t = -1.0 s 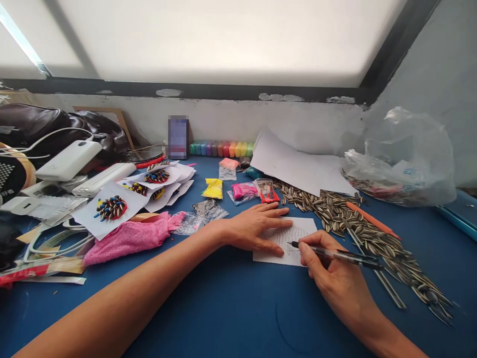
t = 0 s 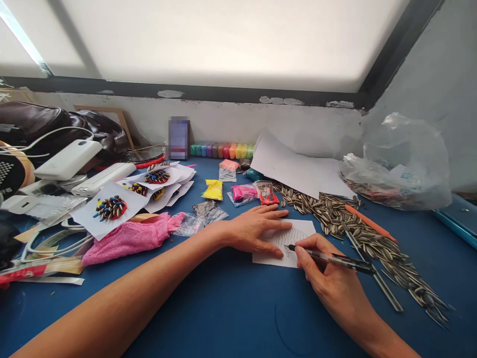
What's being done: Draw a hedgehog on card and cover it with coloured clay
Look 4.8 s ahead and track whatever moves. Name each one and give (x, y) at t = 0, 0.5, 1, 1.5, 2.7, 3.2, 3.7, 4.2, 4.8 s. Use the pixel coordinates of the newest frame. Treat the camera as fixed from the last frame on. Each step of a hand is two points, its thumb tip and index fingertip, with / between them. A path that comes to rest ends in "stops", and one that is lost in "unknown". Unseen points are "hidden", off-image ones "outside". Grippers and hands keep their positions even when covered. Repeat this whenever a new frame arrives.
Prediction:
black and clear pen: (330, 258) (341, 257) (336, 257) (335, 259) (338, 257) (340, 258) (348, 258) (345, 259) (361, 259)
right hand: (296, 246)/(299, 258) (302, 244)/(305, 255) (300, 246)/(303, 256) (299, 246)/(302, 257) (303, 246)/(304, 256) (304, 248)/(306, 261) (309, 246)/(313, 260) (308, 246)/(310, 258) (316, 243)/(321, 257)

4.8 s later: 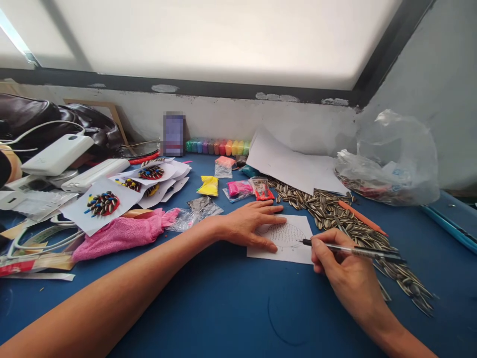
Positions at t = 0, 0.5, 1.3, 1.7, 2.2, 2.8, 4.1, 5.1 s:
black and clear pen: (352, 251) (343, 254) (339, 253) (350, 254) (345, 253) (346, 254) (369, 251) (320, 253)
right hand: (310, 236)/(314, 250) (305, 240)/(308, 254) (304, 242)/(306, 255) (310, 242)/(313, 254) (309, 242)/(310, 253) (308, 242)/(311, 254) (325, 237)/(328, 251) (286, 242)/(288, 251)

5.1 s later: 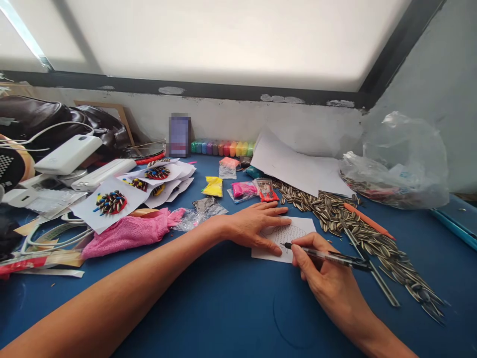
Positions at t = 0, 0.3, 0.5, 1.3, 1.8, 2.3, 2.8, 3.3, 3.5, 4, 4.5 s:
black and clear pen: (326, 256) (326, 255) (325, 255) (341, 257) (330, 258) (329, 259) (340, 258) (334, 258) stops
right hand: (291, 244)/(293, 254) (293, 244)/(293, 255) (291, 245)/(292, 255) (302, 245)/(304, 257) (297, 247)/(296, 255) (296, 248)/(296, 257) (302, 245)/(305, 256) (298, 246)/(301, 257) stops

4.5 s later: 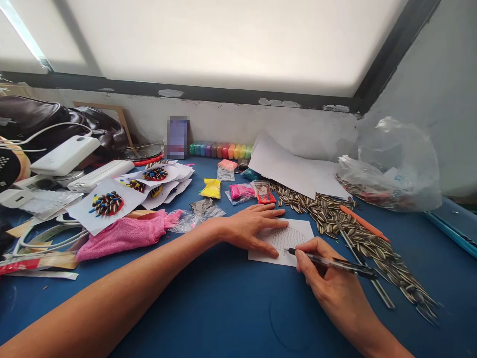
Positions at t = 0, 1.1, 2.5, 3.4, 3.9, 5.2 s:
black and clear pen: (330, 262) (337, 261) (334, 262) (336, 259) (337, 262) (344, 260)
right hand: (295, 250)/(298, 261) (302, 251)/(304, 260) (298, 251)/(302, 263) (302, 249)/(304, 260) (303, 250)/(305, 262) (307, 249)/(310, 261)

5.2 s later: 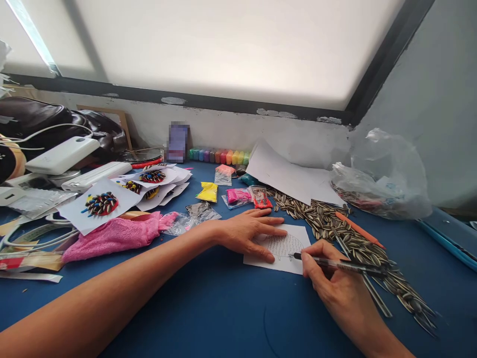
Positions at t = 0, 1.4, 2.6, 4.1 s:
black and clear pen: (338, 264) (347, 261) (359, 259) (301, 236)
left hand: (278, 265)/(290, 235) (277, 265)/(290, 234) (267, 224)/(269, 223) (260, 256)/(273, 228)
right hand: (302, 253)/(305, 266) (307, 250)/(311, 265) (315, 245)/(318, 269) (273, 235)/(276, 248)

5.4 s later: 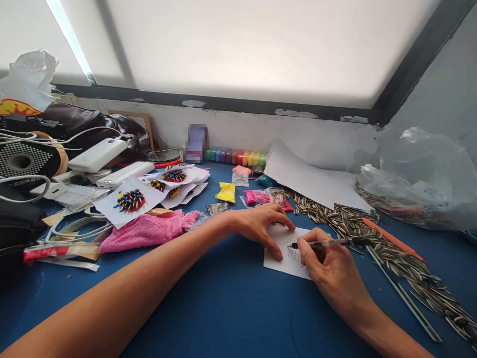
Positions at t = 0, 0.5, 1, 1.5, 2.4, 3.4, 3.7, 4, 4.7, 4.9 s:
black and clear pen: (332, 243) (333, 243) (384, 233) (386, 292) (378, 295) stops
white card with hedgehog drawing: (296, 253) (296, 252) (301, 258) (301, 260) (303, 280) (301, 291) (305, 292) stops
left hand: (282, 261)/(295, 233) (288, 248)/(294, 233) (287, 232)/(291, 231) (291, 224)/(290, 227) (288, 246)/(290, 246) (288, 251)/(289, 251) (295, 246)/(292, 246) (287, 221)/(289, 226) (285, 199)/(286, 203) (279, 193)/(281, 197)
right hand: (298, 240)/(302, 252) (297, 239)/(302, 254) (345, 238)/(368, 261) (369, 282)/(402, 297) (348, 251)/(353, 265) (323, 258)/(319, 264) (335, 257)/(328, 269) (330, 256)/(318, 266) (231, 254)/(223, 246) (200, 274)/(197, 253)

